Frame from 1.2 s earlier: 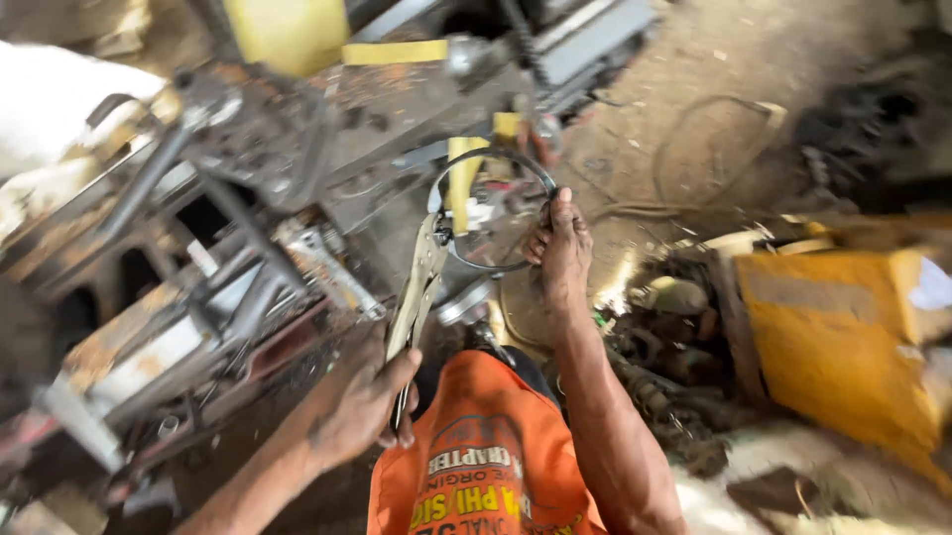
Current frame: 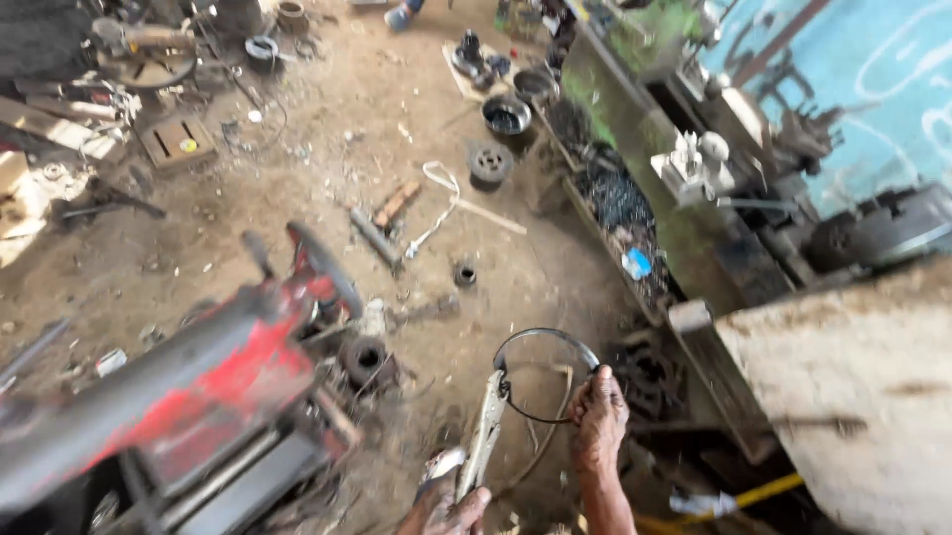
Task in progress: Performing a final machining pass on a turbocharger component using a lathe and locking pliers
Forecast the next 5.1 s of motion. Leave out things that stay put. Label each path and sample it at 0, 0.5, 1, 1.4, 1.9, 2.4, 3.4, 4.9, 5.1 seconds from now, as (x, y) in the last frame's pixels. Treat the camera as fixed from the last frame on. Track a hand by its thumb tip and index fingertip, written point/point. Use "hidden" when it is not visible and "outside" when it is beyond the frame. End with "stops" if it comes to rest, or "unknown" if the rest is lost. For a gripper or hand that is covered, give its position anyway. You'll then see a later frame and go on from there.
locking pliers: (480, 441) (496, 220) (484, 21) outside outside outside (448, 31) (469, 48) (469, 46)
large metal snap ring: (547, 376) (549, 122) outside outside outside outside (467, 49) stops
left hand: (483, 487)/(483, 496) (507, 246)/(499, 230) (498, 35)/(506, 46) outside outside outside (448, 27)/(447, 36) (475, 46)/(475, 48) (475, 44)/(475, 46)
right hand: (607, 370)/(593, 398) (594, 106)/(570, 125) (534, 7)/(519, 28) outside/(527, 6) outside outside (477, 49)/(478, 53) (476, 40)/(477, 40) (475, 40)/(476, 41)

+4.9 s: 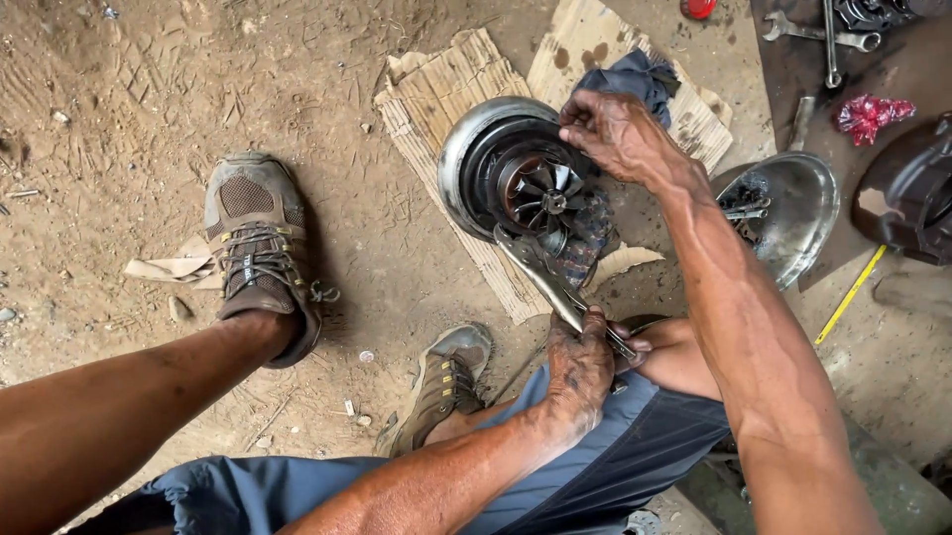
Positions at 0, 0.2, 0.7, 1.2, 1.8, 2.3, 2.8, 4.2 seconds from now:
large metal snap ring: (521, 181) (518, 181) (521, 181) (519, 179) (511, 181) (515, 178) hidden (502, 168)
left hand: (593, 307)/(591, 309) (593, 306)/(594, 311) (599, 288)/(620, 304) (519, 252)/(534, 275) (488, 123)/(467, 100) (462, 113)/(456, 101) unknown
right hand: (566, 133)/(569, 128) (561, 132)/(565, 125) (555, 136)/(557, 128) (554, 133)/(558, 126) (555, 132)/(566, 115) (554, 133)/(568, 119) (657, 276)/(653, 241) (599, 307)/(626, 333)

